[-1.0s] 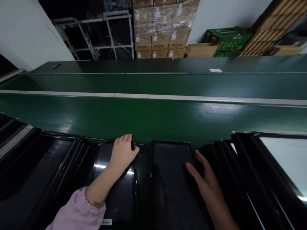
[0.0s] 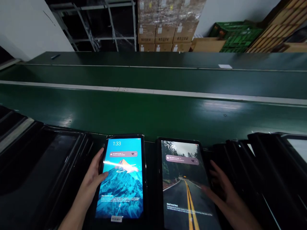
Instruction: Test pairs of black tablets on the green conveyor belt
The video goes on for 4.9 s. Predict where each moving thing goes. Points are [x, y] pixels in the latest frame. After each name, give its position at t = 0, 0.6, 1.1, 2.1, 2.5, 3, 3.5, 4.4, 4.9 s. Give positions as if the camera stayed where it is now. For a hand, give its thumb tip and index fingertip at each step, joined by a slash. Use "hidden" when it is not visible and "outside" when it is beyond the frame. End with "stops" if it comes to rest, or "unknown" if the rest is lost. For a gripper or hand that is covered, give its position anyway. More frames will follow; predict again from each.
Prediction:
black tablet: [121, 178] [122, 175] [122, 172] [123, 174] [123, 174] [123, 174] [123, 174] [123, 171] [124, 169]
left hand: [108, 167]/[102, 148] [106, 151]/[102, 141] [105, 152]/[102, 141] [111, 188]/[97, 165] [100, 191]/[92, 167] [101, 201]/[94, 169] [101, 202]/[93, 169] [102, 141]/[101, 138] [102, 138]/[104, 136]
right hand: [204, 177]/[211, 163] [210, 170]/[206, 163] [213, 182]/[211, 169] outside/[202, 225] outside/[187, 229] outside [208, 225]/[196, 219] [206, 176]/[195, 170] [210, 175]/[200, 169]

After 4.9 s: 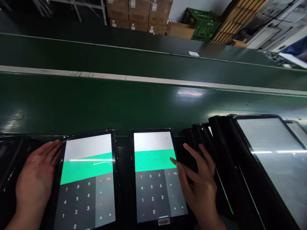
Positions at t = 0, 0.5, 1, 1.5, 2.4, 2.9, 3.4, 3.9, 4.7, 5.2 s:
black tablet: [86, 181] [87, 185] [88, 184] [87, 185] [91, 188] [94, 186] [95, 185] [94, 185] [92, 186] [92, 187]
left hand: [46, 148]/[52, 143] [46, 151]/[54, 144] [48, 151]/[54, 145] [47, 152]/[53, 146] [54, 171]/[63, 159] [65, 185]/[62, 162] [72, 186]/[60, 161] [64, 183]/[60, 162] [58, 166]/[60, 154] [67, 157]/[66, 143]
right hand: [177, 165]/[169, 160] [161, 183]/[152, 184] [182, 166]/[173, 162] [178, 166]/[170, 161] [109, 180]/[101, 171] [109, 180]/[103, 172] [99, 192]/[90, 185] [107, 182]/[102, 172] [146, 167]/[144, 155] [163, 170]/[160, 155]

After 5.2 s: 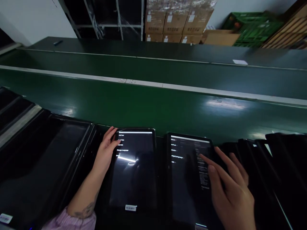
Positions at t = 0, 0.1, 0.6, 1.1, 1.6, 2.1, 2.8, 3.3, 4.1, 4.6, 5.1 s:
right hand: [210, 169]/[201, 157] [211, 169]/[202, 158] [209, 168]/[198, 160] [202, 170]/[190, 163] [189, 174]/[178, 167] [193, 176]/[180, 169] [198, 174]/[185, 166] [195, 174]/[184, 167] [194, 171]/[184, 168] [199, 158]/[192, 148] [215, 163]/[204, 155]

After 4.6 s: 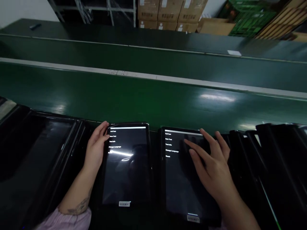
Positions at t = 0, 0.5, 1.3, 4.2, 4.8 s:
left hand: [110, 133]/[108, 122] [113, 134]/[108, 121] [110, 144]/[105, 129] unknown
right hand: [192, 151]/[185, 142] [207, 156]/[196, 149] [213, 162]/[204, 151] [222, 183]/[214, 163] [213, 144]/[208, 130]

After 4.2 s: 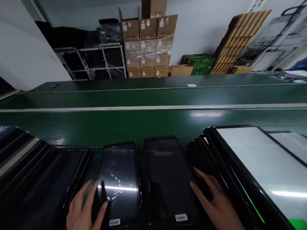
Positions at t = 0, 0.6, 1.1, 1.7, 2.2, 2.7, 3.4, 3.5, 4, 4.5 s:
black tablet: hidden [119, 170] [117, 149] [120, 174] [117, 183] [118, 183] [120, 181] stops
black tablet: [170, 178] [169, 172] [165, 166] [171, 172] [171, 175] stops
right hand: [192, 180]/[191, 168] [180, 150]/[179, 141] [177, 145]/[179, 135] [199, 163]/[193, 155] [191, 182]/[181, 177] [192, 170]/[185, 157] [202, 185]/[189, 181] [203, 191]/[190, 188] [205, 204]/[190, 192] [188, 210]/[176, 208]

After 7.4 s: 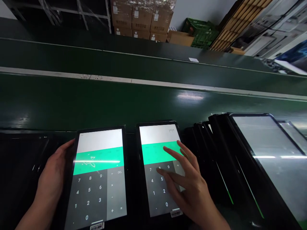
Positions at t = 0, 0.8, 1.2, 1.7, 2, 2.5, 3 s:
left hand: [68, 143]/[77, 140] [69, 142]/[77, 139] [66, 145]/[76, 140] [65, 165]/[76, 154] [69, 169]/[78, 155] [75, 179]/[79, 155] [75, 179]/[80, 154]
right hand: [168, 174]/[157, 173] [184, 158]/[175, 153] [178, 160]/[169, 155] [111, 172]/[105, 167] [116, 169]/[113, 168] [105, 190]/[93, 183] [123, 171]/[117, 164]

